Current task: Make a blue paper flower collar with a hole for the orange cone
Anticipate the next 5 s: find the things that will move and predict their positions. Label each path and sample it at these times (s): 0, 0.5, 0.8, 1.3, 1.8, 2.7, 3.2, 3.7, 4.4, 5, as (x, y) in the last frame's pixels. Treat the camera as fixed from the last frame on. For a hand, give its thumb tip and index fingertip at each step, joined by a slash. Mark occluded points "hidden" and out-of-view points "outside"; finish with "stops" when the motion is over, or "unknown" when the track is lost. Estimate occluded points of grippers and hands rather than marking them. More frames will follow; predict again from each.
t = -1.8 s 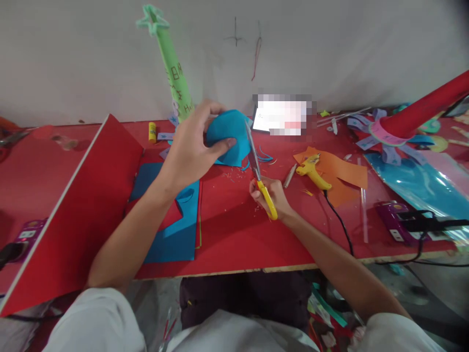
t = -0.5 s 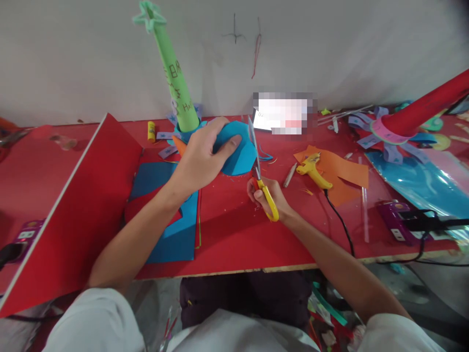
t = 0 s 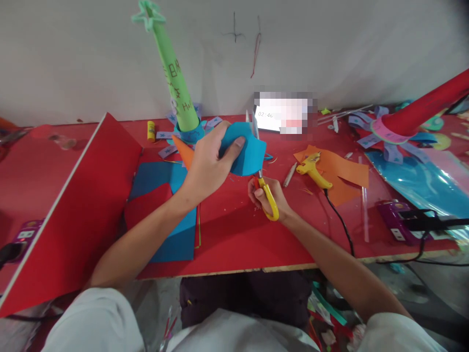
blue paper flower cutout: (244, 151) (248, 154) (249, 154) (248, 154) (249, 157) (254, 159) (240, 146) (242, 146) (253, 165) (249, 170)
scissors with yellow and red handles: (260, 177) (262, 180) (260, 181) (259, 179) (262, 179) (264, 184) (265, 172) (272, 170) (291, 165) (277, 167)
left hand: (247, 137)/(239, 145) (255, 143)/(243, 150) (256, 144)/(242, 152) (254, 142)/(241, 152) (256, 147)/(246, 152) (257, 148)/(242, 158) (247, 135)/(227, 147) (253, 149)/(243, 148) (256, 174)/(249, 180) (249, 169)/(257, 155)
right hand: (255, 191)/(252, 195) (256, 190)/(249, 193) (253, 191)/(247, 195) (256, 189)/(246, 191) (258, 188)/(247, 189) (253, 187)/(250, 193) (264, 185)/(246, 185) (250, 181)/(250, 187) (260, 174)/(258, 176) (252, 175)/(257, 185)

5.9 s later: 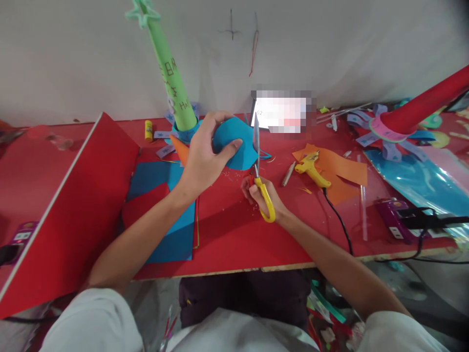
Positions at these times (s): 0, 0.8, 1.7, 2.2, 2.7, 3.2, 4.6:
blue paper flower cutout: (236, 144) (233, 145) (238, 149) (230, 140) (235, 133) (233, 128) (248, 173)
scissors with yellow and red handles: (257, 175) (258, 174) (259, 175) (254, 176) (265, 165) (266, 167) (270, 167)
left hand: (243, 141)/(235, 120) (236, 139)/(237, 120) (242, 145)/(237, 129) (235, 134)/(226, 120) (244, 143)/(233, 142) (238, 138)/(234, 137) (252, 167)/(248, 166)
right hand: (251, 185)/(246, 192) (251, 184)/(248, 193) (252, 184)/(251, 194) (258, 188)/(239, 195) (270, 172)/(247, 185) (267, 174)/(246, 185) (254, 177)/(256, 191)

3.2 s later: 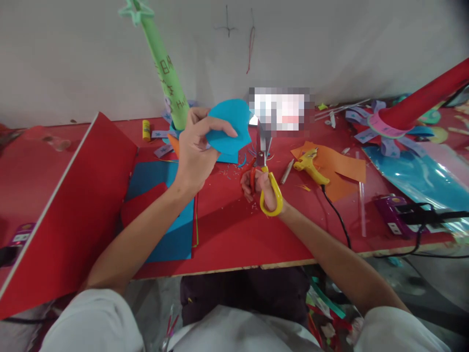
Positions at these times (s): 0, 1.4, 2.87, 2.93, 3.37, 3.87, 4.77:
blue paper flower cutout: (229, 126) (246, 171) (237, 155) (236, 154) (238, 152) (283, 209) (221, 183)
scissors with yellow and red handles: (264, 164) (269, 164) (256, 173) (255, 171) (264, 166) (252, 168) (235, 172)
left hand: (234, 135)/(231, 135) (250, 165)/(246, 164) (244, 137)/(234, 146) (243, 137)/(231, 146) (239, 133)/(233, 144) (262, 204)/(264, 209) (230, 177)/(217, 182)
right hand: (265, 171)/(244, 183) (252, 175)/(255, 189) (251, 182)/(246, 189) (250, 183)/(246, 189) (257, 174)/(249, 184) unknown

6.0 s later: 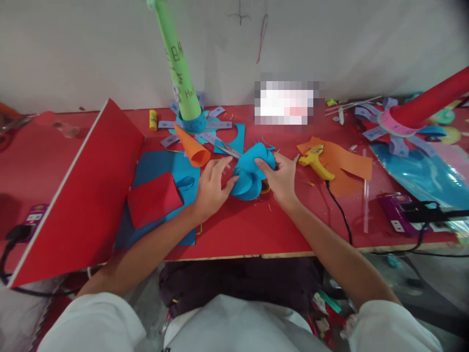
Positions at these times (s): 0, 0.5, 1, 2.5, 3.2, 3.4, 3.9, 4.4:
blue paper flower cutout: (253, 171) (247, 173) (246, 171) (243, 166) (245, 165) (244, 166) (256, 169) (253, 173)
left hand: (241, 179)/(234, 159) (224, 167)/(225, 161) (229, 162)/(223, 164) (218, 156)/(209, 168) (218, 156)/(208, 170) (219, 158)/(209, 170) (244, 201)/(257, 186) (246, 183)/(234, 154)
right hand: (256, 159)/(271, 172) (260, 157)/(274, 174) (260, 156)/(263, 161) (261, 156)/(272, 170) (264, 154)/(277, 168) (262, 155)/(276, 169) (259, 159)/(266, 171) (252, 164)/(257, 173)

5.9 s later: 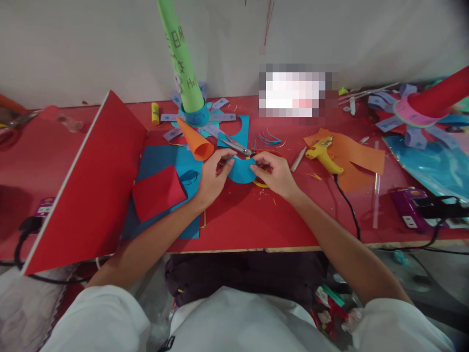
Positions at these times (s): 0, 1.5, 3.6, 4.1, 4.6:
blue paper flower cutout: (243, 170) (253, 107) hidden hidden (243, 80)
scissors with yellow and red handles: (250, 154) (250, 152) (263, 155) stops
left hand: (236, 160)/(237, 155) (263, 116)/(255, 100) unknown
right hand: (249, 166)/(251, 166) (255, 168)/(259, 154) (263, 172)/(253, 174) stops

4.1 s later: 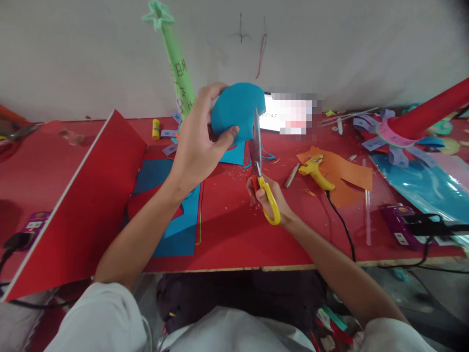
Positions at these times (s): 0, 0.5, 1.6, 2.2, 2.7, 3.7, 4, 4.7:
blue paper flower cutout: hidden (239, 111) (239, 113) (238, 117) (239, 123) (229, 134) (229, 140) hidden

